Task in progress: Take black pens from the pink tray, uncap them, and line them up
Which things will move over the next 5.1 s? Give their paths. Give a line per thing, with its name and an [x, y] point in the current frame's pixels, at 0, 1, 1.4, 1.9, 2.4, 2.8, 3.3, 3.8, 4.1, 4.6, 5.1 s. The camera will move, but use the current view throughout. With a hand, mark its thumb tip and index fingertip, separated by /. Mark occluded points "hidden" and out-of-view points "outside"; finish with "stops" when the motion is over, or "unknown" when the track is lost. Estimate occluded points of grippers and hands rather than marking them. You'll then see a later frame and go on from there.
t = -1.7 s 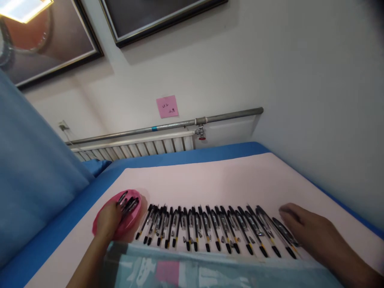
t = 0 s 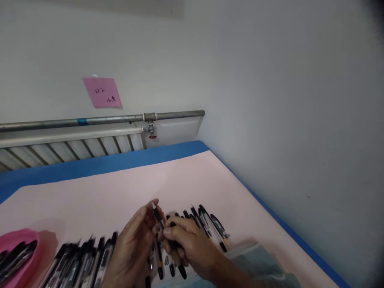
black pen with clear barrel: [164, 229] [160, 241] [162, 234] [162, 235] [162, 236] [156, 242] [160, 240] [167, 227] [168, 235] [169, 228] [162, 230]
thin black ink refill: hidden hidden hidden hidden hidden [133, 216] [142, 213] [130, 211] [163, 218] [160, 218] [158, 219]
black and clear pen cap: [173, 225] [168, 233] [170, 228] [169, 230] [168, 230] [168, 239] [169, 235] [178, 224] [177, 229] hidden hidden
left hand: [149, 207]/[156, 202] [150, 209]/[152, 215] [147, 209]/[153, 205] [148, 209]/[154, 207] [148, 208]/[153, 207] [122, 204]/[124, 203] [140, 205]/[142, 206] [126, 204]/[129, 202] [165, 220]/[168, 217] [176, 224]/[176, 223] [162, 217]/[163, 216]
right hand: [166, 231]/[164, 238] [158, 244]/[163, 246] [162, 234]/[165, 240] [161, 236]/[165, 243] [160, 238]/[164, 244] [157, 247]/[157, 252] [160, 241]/[162, 248] [166, 230]/[167, 236] [164, 233]/[164, 233] [169, 232]/[170, 231] [166, 234]/[163, 236]

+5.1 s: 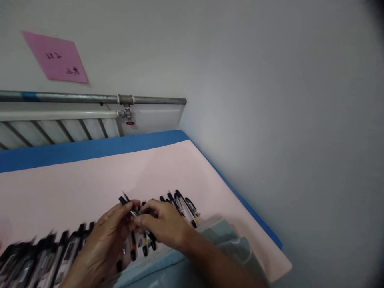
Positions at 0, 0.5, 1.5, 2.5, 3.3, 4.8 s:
black pen with clear barrel: [135, 215] [101, 243] outside outside stops
thin black ink refill: [131, 205] [130, 209] [52, 196] [65, 201] hidden hidden
black and clear pen cap: hidden hidden [53, 199] [66, 203] [12, 222] [61, 201]
left hand: [136, 203]/[138, 202] [133, 205]/[138, 209] outside [55, 249]/[35, 284] outside/[15, 203] [54, 211]/[66, 203]
right hand: [139, 218]/[137, 220] [136, 227]/[140, 229] [51, 205]/[50, 211] [64, 205]/[68, 207] [9, 227]/outside [72, 201]/[67, 200]

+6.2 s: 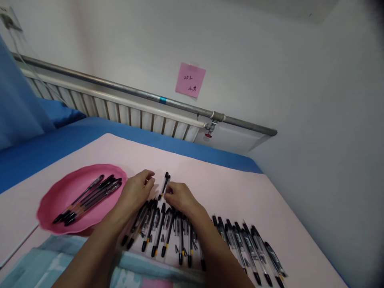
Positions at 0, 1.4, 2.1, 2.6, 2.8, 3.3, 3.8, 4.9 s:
black pen with clear barrel: hidden hidden [149, 179] [144, 192] [151, 187] [153, 188] [154, 187] [151, 184]
black and clear pen cap: hidden hidden [149, 163] [116, 165] [116, 169] hidden hidden hidden
right hand: [169, 195]/[166, 195] [169, 176]/[166, 179] [147, 186]/[145, 186] [144, 191]/[145, 196] [150, 187]/[150, 191] [152, 183]/[149, 188] [152, 178]/[148, 188] [148, 183]/[149, 189]

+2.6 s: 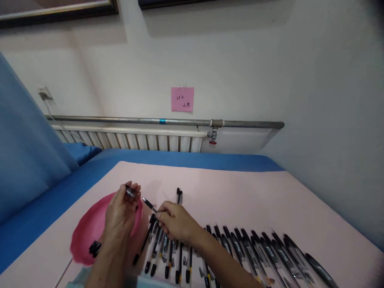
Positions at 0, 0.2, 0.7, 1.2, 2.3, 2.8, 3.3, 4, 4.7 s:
black pen with clear barrel: [158, 214] [164, 208] [165, 208] [165, 207] [162, 205] [162, 204] [162, 204] [161, 206] [177, 202]
black and clear pen cap: [130, 192] [130, 195] hidden hidden hidden hidden hidden [137, 204] hidden
left hand: [128, 185]/[132, 183] [129, 186]/[129, 185] [151, 188]/[156, 185] [152, 188]/[156, 187] [150, 187]/[153, 189] [147, 186]/[150, 188] [147, 186]/[150, 188] [142, 184]/[144, 189] [135, 185]/[131, 191]
right hand: [158, 213]/[159, 218] [162, 208]/[163, 211] [163, 203]/[161, 209] [162, 199]/[161, 209] [159, 204]/[161, 210] [159, 205]/[162, 207] [159, 204]/[163, 204] [159, 207]/[164, 209] [177, 202]/[178, 205]

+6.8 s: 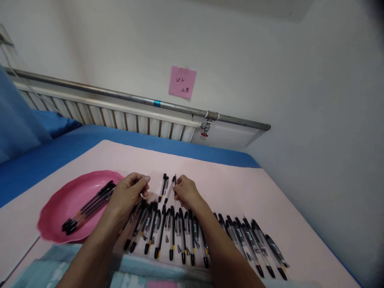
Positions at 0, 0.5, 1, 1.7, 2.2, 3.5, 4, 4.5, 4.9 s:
black and clear pen cap: hidden hidden hidden hidden [146, 194] [172, 186] stops
small metal pen tip: [143, 178] [145, 177] [151, 181] [170, 194] [170, 197] [170, 197] [170, 197] [170, 197] hidden
black pen with clear barrel: hidden hidden hidden hidden hidden hidden hidden [109, 192] [119, 181]
black and clear pen cap: hidden hidden hidden hidden hidden hidden hidden [114, 189] [113, 158]
left hand: [151, 176]/[145, 184] [152, 176]/[147, 185] [157, 180]/[153, 188] [159, 181]/[160, 191] [152, 176]/[156, 180] [143, 171]/[146, 174] unknown
right hand: [177, 189]/[175, 184] [174, 188]/[172, 187] [165, 180]/[160, 177] [169, 188]/[168, 192] [171, 186]/[173, 191] [175, 184]/[174, 181] [180, 181]/[177, 178] [180, 179]/[177, 177] [156, 180]/[152, 181]

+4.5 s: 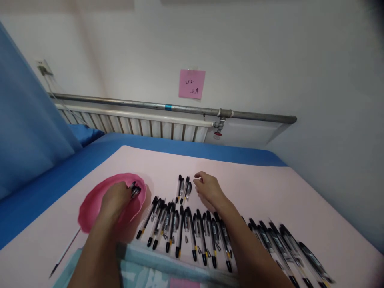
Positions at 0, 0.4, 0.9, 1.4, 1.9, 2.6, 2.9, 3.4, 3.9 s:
black pen with clear barrel: [131, 193] [140, 182] [161, 191] [166, 189] [165, 189] [166, 189] [167, 193] stops
black and clear pen cap: [136, 190] [134, 161] [151, 172] [136, 179] [141, 175] [138, 175] stops
left hand: [132, 189]/[129, 194] [137, 166]/[138, 166] [151, 168]/[154, 166] [141, 168]/[140, 169] [153, 170]/[157, 168] [151, 169]/[152, 173] stops
right hand: [196, 180]/[193, 178] [173, 181]/[169, 183] [161, 192]/[157, 197] [164, 190]/[164, 195] [166, 188]/[161, 194] [163, 191]/[164, 193] [164, 185]/[159, 197] stops

